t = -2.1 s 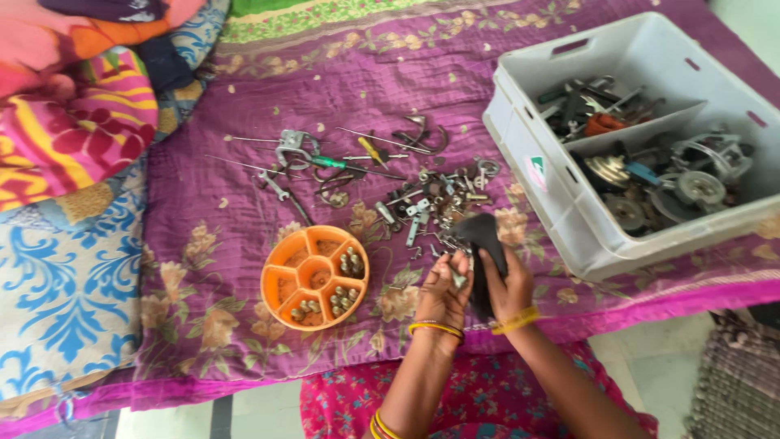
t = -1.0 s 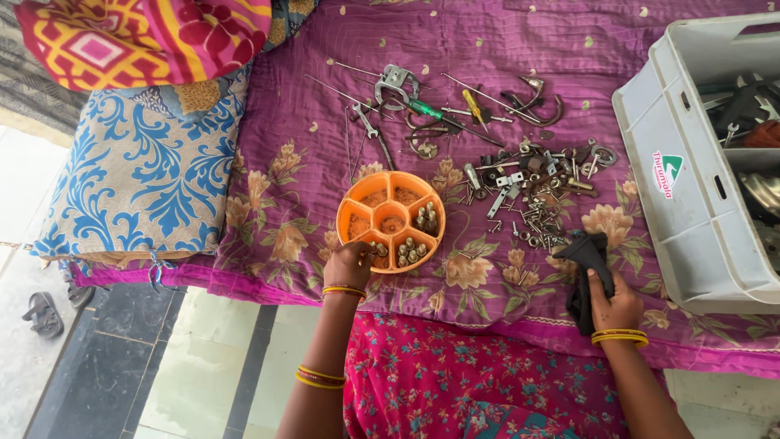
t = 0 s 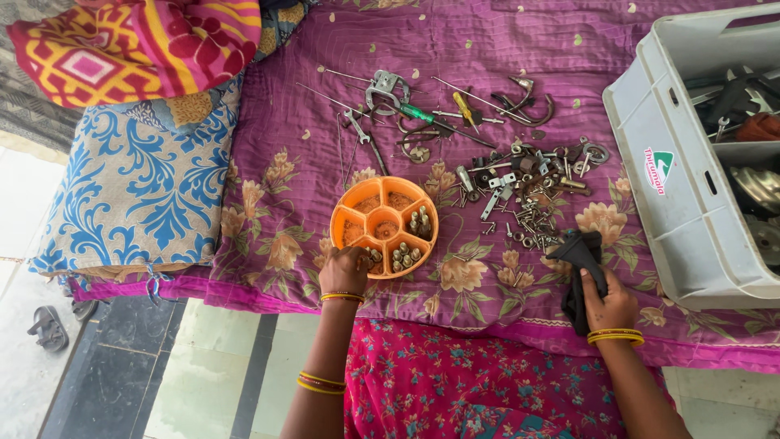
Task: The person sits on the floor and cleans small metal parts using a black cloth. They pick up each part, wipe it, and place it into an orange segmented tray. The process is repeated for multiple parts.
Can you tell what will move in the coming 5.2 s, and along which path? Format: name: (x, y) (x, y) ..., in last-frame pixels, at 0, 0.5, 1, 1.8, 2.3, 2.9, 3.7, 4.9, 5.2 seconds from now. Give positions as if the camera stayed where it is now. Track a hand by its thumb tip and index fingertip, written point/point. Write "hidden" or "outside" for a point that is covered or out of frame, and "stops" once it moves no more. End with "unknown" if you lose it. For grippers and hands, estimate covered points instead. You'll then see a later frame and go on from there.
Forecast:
black cloth: (580, 268) (615, 267) (604, 262) (617, 262) (581, 264) (603, 272) (586, 276) stops
small brass fitting: (573, 184) (573, 184) (567, 181) (540, 235) (543, 270) (417, 216) (364, 260) hidden hidden
left hand: (364, 259)/(364, 254) (411, 247)/(406, 243) (550, 199)/(556, 190) (527, 230)/(530, 223) (526, 266)/(532, 257) (423, 220)/(419, 210) (365, 270)/(370, 263) (424, 272)/(424, 265) (480, 251)/(480, 245)
right hand: (583, 271)/(593, 267) (619, 269)/(637, 269) (606, 272)/(617, 263) (621, 265)/(636, 258) (587, 262)/(588, 250) (608, 274)/(618, 274) (589, 282)/(600, 274) (594, 282)/(604, 276) (586, 285)/(597, 276)

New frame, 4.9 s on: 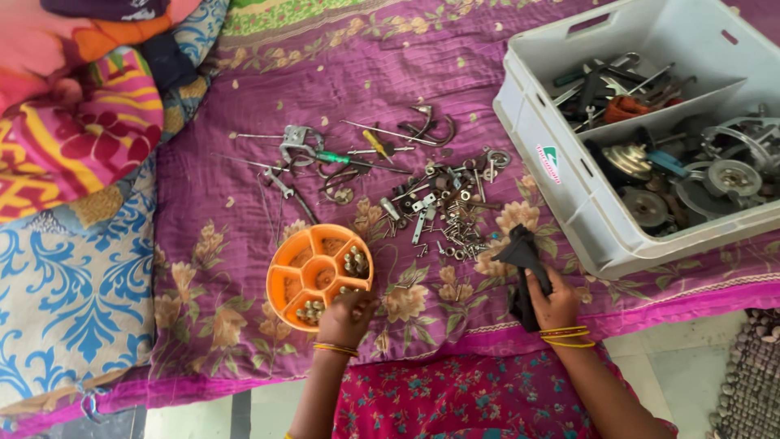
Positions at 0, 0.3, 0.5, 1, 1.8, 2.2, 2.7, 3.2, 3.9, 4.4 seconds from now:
black cloth: (524, 266) (518, 267) (516, 266) (514, 264) (518, 257) (518, 261) (506, 269) stops
long dark metal stem: hidden hidden hidden hidden (483, 283) (471, 278) (324, 257) (346, 278) (353, 275) (351, 273)
left hand: (374, 303)/(372, 296) (423, 268)/(422, 263) (438, 228)/(438, 220) (438, 215)/(435, 206) (460, 304)/(466, 297) (457, 309)/(463, 296) (342, 257)/(343, 247) (353, 274)/(349, 266) stops
right hand: (529, 272)/(536, 264) (521, 276)/(529, 266) (518, 277)/(523, 269) (515, 277)/(521, 266) (520, 257)/(526, 242) (525, 264)/(533, 260) (505, 277)/(513, 267) (504, 279)/(510, 269) stops

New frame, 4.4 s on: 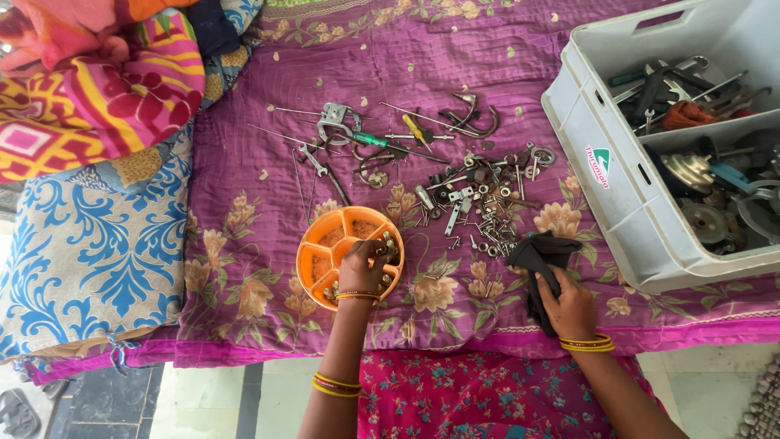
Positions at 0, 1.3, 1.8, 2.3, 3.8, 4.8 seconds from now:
black cloth: (541, 266) (537, 262) (495, 279) (486, 282) (531, 271) (532, 274)
small metal fitting: hidden (505, 201) hidden hidden (367, 228) (373, 228)
left hand: (385, 256)/(381, 245) (511, 217)/(515, 210) (476, 269)/(489, 270) (481, 287)/(472, 278) (360, 219)/(360, 213) (370, 226)/(371, 218)
right hand: (539, 275)/(544, 266) (532, 278)/(538, 268) (493, 308)/(494, 286) (496, 314)/(489, 288) (534, 279)/(539, 271) (534, 281)/(538, 272)

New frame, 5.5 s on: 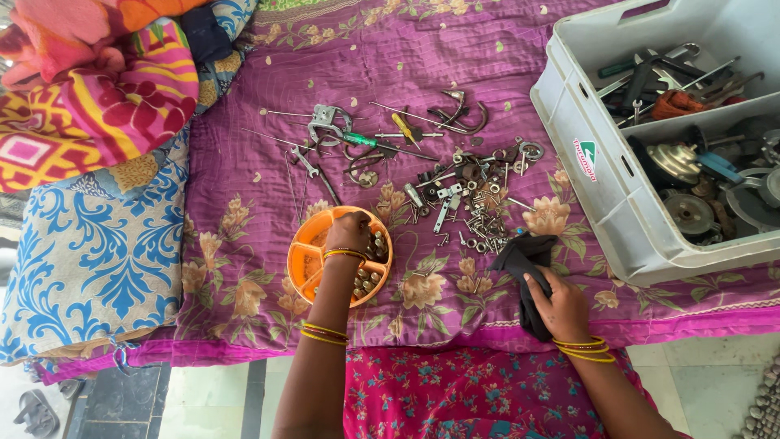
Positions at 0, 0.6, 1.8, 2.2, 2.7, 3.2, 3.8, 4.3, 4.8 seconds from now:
left hand: (366, 224)/(366, 217) (363, 230)/(368, 221) (364, 226)/(364, 220) (359, 223)/(359, 211) (435, 210)/(439, 203) (477, 188)/(477, 164) (469, 194)/(464, 190) (477, 182)/(476, 174) (475, 187)/(465, 179)

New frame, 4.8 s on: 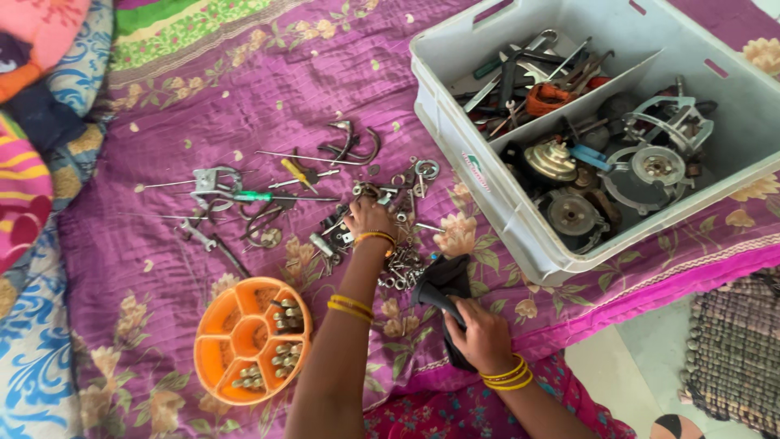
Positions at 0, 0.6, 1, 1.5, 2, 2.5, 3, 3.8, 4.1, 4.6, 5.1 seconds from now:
black cloth: (445, 290) (431, 318) (400, 333) (451, 294) (447, 299) (446, 300) (444, 298) (448, 300) (446, 297) (441, 298) (438, 292)
small metal fitting: hidden (416, 325) (417, 348) (240, 364) (265, 355) (279, 344) (289, 344) hidden hidden hidden hidden
left hand: (388, 216)/(376, 207) (416, 316)/(420, 306) (420, 331)/(428, 334) (243, 357)/(241, 350) (271, 355)/(264, 346) (281, 346)/(275, 337) (286, 344)/(282, 336) (289, 345)/(277, 333) (283, 334)/(274, 319) (340, 256)/(337, 248) (388, 206)/(386, 190)
right hand: (447, 312)/(452, 298) (436, 344)/(435, 324) (417, 354)/(415, 334) (453, 308)/(460, 293) (447, 312)/(453, 298) (446, 313)/(452, 300) (447, 311)/(452, 299) (448, 314)/(452, 301) (447, 314)/(453, 300) (444, 316)/(448, 303) (439, 315)/(442, 302)

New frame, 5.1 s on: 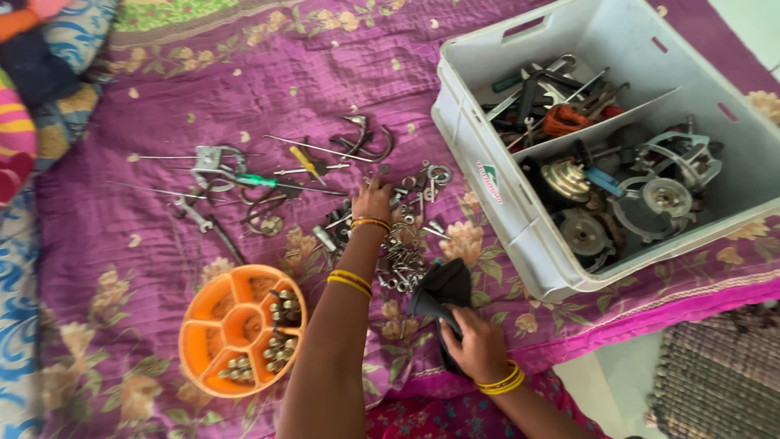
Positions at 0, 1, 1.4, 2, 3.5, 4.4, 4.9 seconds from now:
black cloth: (444, 298) (455, 300) (397, 338) (411, 323) (434, 310) stops
small metal fitting: hidden (394, 296) (393, 300) (392, 305) (248, 363) (255, 355) (262, 353)
left hand: (391, 205)/(390, 189) (397, 303)/(395, 288) (401, 311)/(396, 300) (391, 309)/(389, 301) (250, 365)/(243, 356) (256, 358)/(256, 348) (261, 354)/(259, 347)
right hand: (443, 321)/(447, 308) (458, 320)/(466, 305) (407, 340)/(414, 320) (412, 323)/(423, 312) (443, 314)/(451, 302) stops

